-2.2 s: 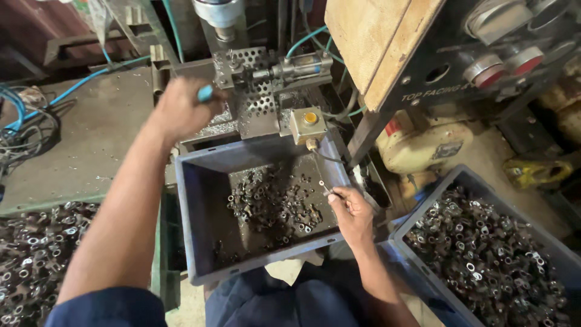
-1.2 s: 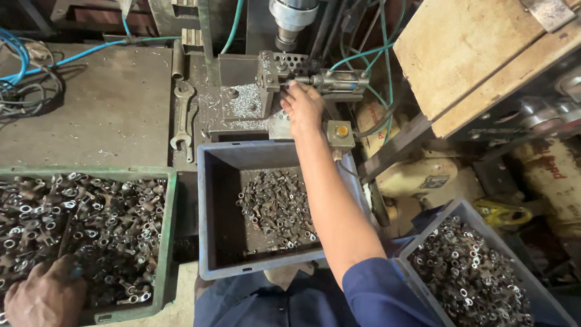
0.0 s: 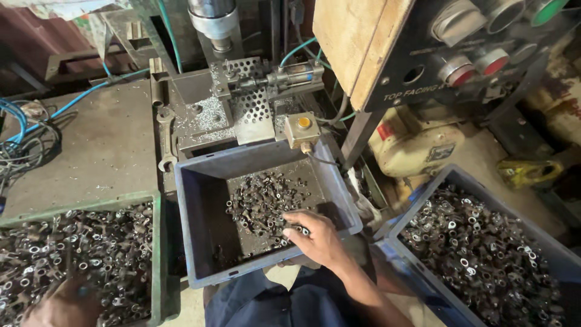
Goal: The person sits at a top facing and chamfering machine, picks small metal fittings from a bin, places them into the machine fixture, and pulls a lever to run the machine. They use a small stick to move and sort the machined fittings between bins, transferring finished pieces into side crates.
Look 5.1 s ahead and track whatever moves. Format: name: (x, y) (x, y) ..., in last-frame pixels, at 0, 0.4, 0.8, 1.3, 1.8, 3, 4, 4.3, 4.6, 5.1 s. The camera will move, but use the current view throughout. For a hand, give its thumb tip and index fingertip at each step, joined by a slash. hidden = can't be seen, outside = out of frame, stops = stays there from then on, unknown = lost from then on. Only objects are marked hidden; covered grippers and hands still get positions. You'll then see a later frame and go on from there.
blue-handled screwdriver: (73, 272) (232, 247) (263, 224) (225, 219) (222, 220) (221, 99) (238, 91) (195, 135) (100, 257) (101, 270)
small metal fitting: (238, 86) (238, 86) (238, 86) (238, 86) (238, 86) (238, 86) (239, 83) (244, 99) (244, 99) hidden
small metal fitting: hidden (248, 242) (269, 245) (297, 196) (340, 176) (328, 184) (326, 183) (308, 173) (260, 121) (242, 90)
left hand: (94, 284)/(89, 283) (232, 247)/(237, 238) (253, 252)/(259, 242) (227, 234)/(229, 227) (225, 235)/(221, 220) (204, 105)/(210, 99) (219, 100)/(217, 98) (194, 149)/(193, 141) (109, 269)/(105, 258) (113, 294)/(107, 282)
right hand: (285, 231)/(284, 215) (259, 242)/(250, 235) (274, 248)/(265, 241) (306, 201)/(304, 195) (348, 184)/(351, 176) (334, 192)/(334, 185) (335, 189)/(336, 183) (317, 175)/(316, 170) (271, 124)/(270, 118) (250, 84)/(250, 82)

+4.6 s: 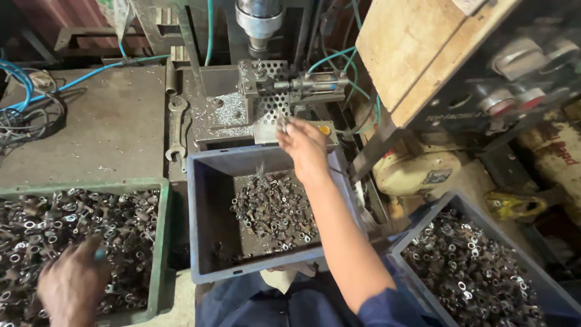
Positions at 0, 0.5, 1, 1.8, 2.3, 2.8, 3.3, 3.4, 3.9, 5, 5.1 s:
blue-handled screwdriver: (96, 242) (93, 255) (43, 249) (38, 240) (106, 242) (266, 219) (227, 199) (227, 199) (224, 199) (212, 167) (217, 151)
small metal fitting: (283, 124) (266, 92) (262, 86) stops
small metal fitting: hidden hidden hidden (33, 207) (105, 213) (274, 226) (348, 185) (349, 185) (355, 186) (340, 192) (340, 192)
left hand: (104, 255)/(101, 243) (103, 282)/(98, 268) (65, 263)/(59, 259) (64, 260)/(55, 248) (118, 247)/(112, 235) (253, 258)/(259, 230) (225, 221)/(226, 212) (225, 221)/(227, 212) (223, 220)/(224, 209) (216, 179)/(211, 167) (222, 158)/(217, 148)
right hand: (290, 129)/(289, 123) (272, 87)/(272, 85) (314, 136)/(323, 128) (322, 218)/(329, 202) (282, 227)/(278, 214) (279, 215)/(273, 208) (343, 195)/(346, 183) (345, 195)/(350, 182) (357, 195)/(361, 186) (345, 200)/(346, 193) (344, 200)/(346, 194)

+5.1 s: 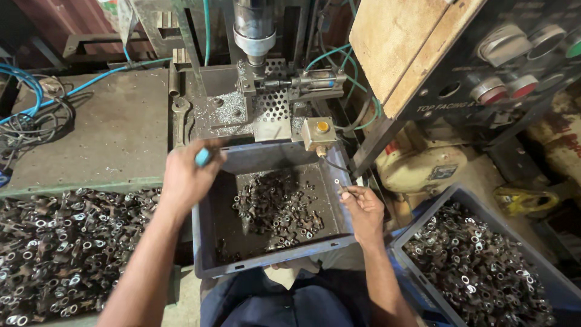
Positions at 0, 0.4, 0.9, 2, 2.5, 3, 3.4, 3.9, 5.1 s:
blue-handled screwdriver: (218, 148) (245, 91) (236, 124) (49, 259) (51, 259) (56, 258) (57, 261) (130, 244) (231, 211)
small metal fitting: (340, 187) (340, 187) (340, 187) (269, 92) (269, 91) (261, 84) stops
small metal fitting: hidden hidden hidden hidden hidden hidden hidden (128, 209) (322, 214)
left hand: (223, 155)/(217, 145) (230, 96)/(233, 94) (228, 136)/(230, 128) (81, 283)/(82, 275) (83, 284)/(79, 279) (90, 284)/(85, 273) (88, 277)/(74, 277) (156, 247)/(148, 242) (231, 238)/(237, 220)
right hand: (346, 195)/(347, 189) (344, 196)/(346, 189) (347, 194)/(347, 187) (276, 89)/(276, 90) (277, 89)/(276, 89) (280, 104)/(283, 95) (315, 134)/(325, 125) (253, 234)/(249, 214) (319, 207)/(311, 189)

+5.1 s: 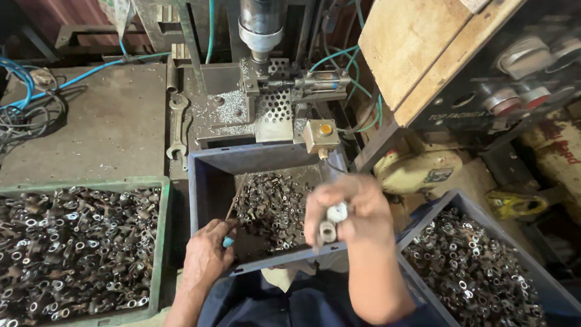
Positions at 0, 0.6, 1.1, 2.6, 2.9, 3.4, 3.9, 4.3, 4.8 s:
blue-handled screwdriver: (231, 213) (232, 217) (235, 224) (264, 94) (263, 92) (190, 148) (46, 257) (50, 257) (52, 252)
small metal fitting: (331, 223) (303, 212) (335, 178) (350, 191) (347, 190) (340, 187) (271, 105) (267, 85) (263, 85)
left hand: (231, 241)/(237, 222) (230, 233)/(230, 211) (234, 233)/(234, 219) (243, 90)/(238, 97) (245, 90)/(241, 93) (192, 153)/(190, 144) (69, 278)/(66, 268) (80, 283)/(76, 273) (82, 284)/(77, 278)
right hand: (328, 215)/(320, 197) (302, 217)/(297, 204) (341, 179)/(339, 178) (351, 198)/(353, 192) (349, 198)/(351, 192) (345, 191)/(344, 185) (281, 104)/(281, 101) (269, 89)/(273, 83) (312, 141)/(325, 128)

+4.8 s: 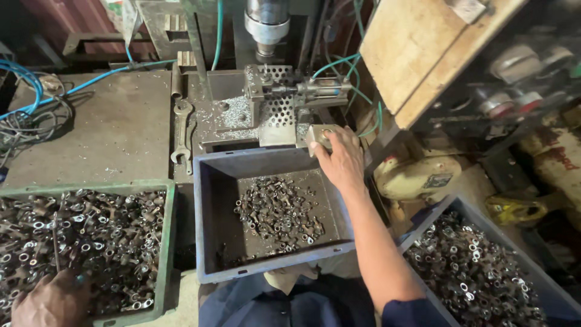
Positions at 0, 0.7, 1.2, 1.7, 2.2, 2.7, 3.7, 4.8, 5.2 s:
blue-handled screwdriver: (58, 254) (63, 271) (47, 257) (230, 198) (218, 201) (229, 204) (233, 209) (259, 92) (120, 211)
small metal fitting: hidden hidden (43, 209) (257, 234) (296, 216) (320, 207) (335, 178) (343, 188) (325, 171)
left hand: (87, 286)/(82, 281) (86, 294)/(84, 289) (89, 273)/(75, 272) (255, 226)/(243, 225) (237, 222)/(229, 216) (244, 226)/(235, 215) (234, 216)/(230, 204) (253, 104)/(249, 102) (124, 234)/(123, 217)
right hand: (315, 145)/(327, 133) (320, 217)/(326, 200) (301, 226)/(302, 208) (251, 244)/(246, 227) (294, 224)/(293, 210) (317, 215)/(318, 203) (338, 183)/(339, 177) (345, 197)/(347, 191) (333, 179)/(330, 172)

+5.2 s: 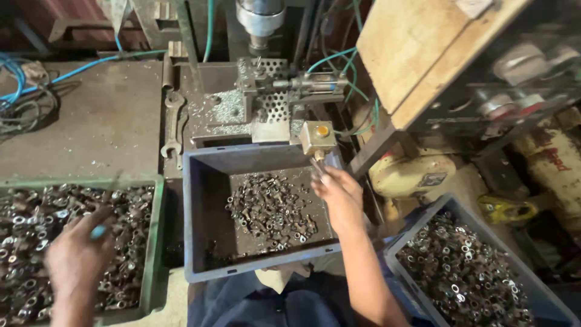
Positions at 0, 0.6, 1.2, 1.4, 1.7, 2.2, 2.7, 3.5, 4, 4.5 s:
blue-handled screwdriver: (104, 207) (63, 252) (67, 256) (68, 257) (60, 255) (212, 205) (233, 204) (223, 198) stops
small metal fitting: (318, 170) (271, 96) (266, 85) (261, 83) stops
small metal fitting: hidden hidden hidden hidden hidden (233, 218) (288, 207) (350, 192) (351, 183) (343, 186)
left hand: (109, 230)/(108, 213) (75, 284)/(76, 272) (95, 281)/(90, 273) (94, 282)/(88, 271) (92, 272)/(80, 270) (229, 239)/(219, 222) (244, 231)/(237, 217) (234, 220)/(226, 212) (226, 218)/(223, 208) (218, 220)/(216, 195)
right hand: (326, 178)/(324, 170) (279, 93)/(280, 93) (274, 90)/(273, 89) (299, 123)/(304, 114) (311, 151)/(320, 140) (242, 223)/(235, 214) (295, 208)/(293, 195) (358, 191)/(359, 188) (359, 190)/(359, 183) (350, 194)/(350, 186)

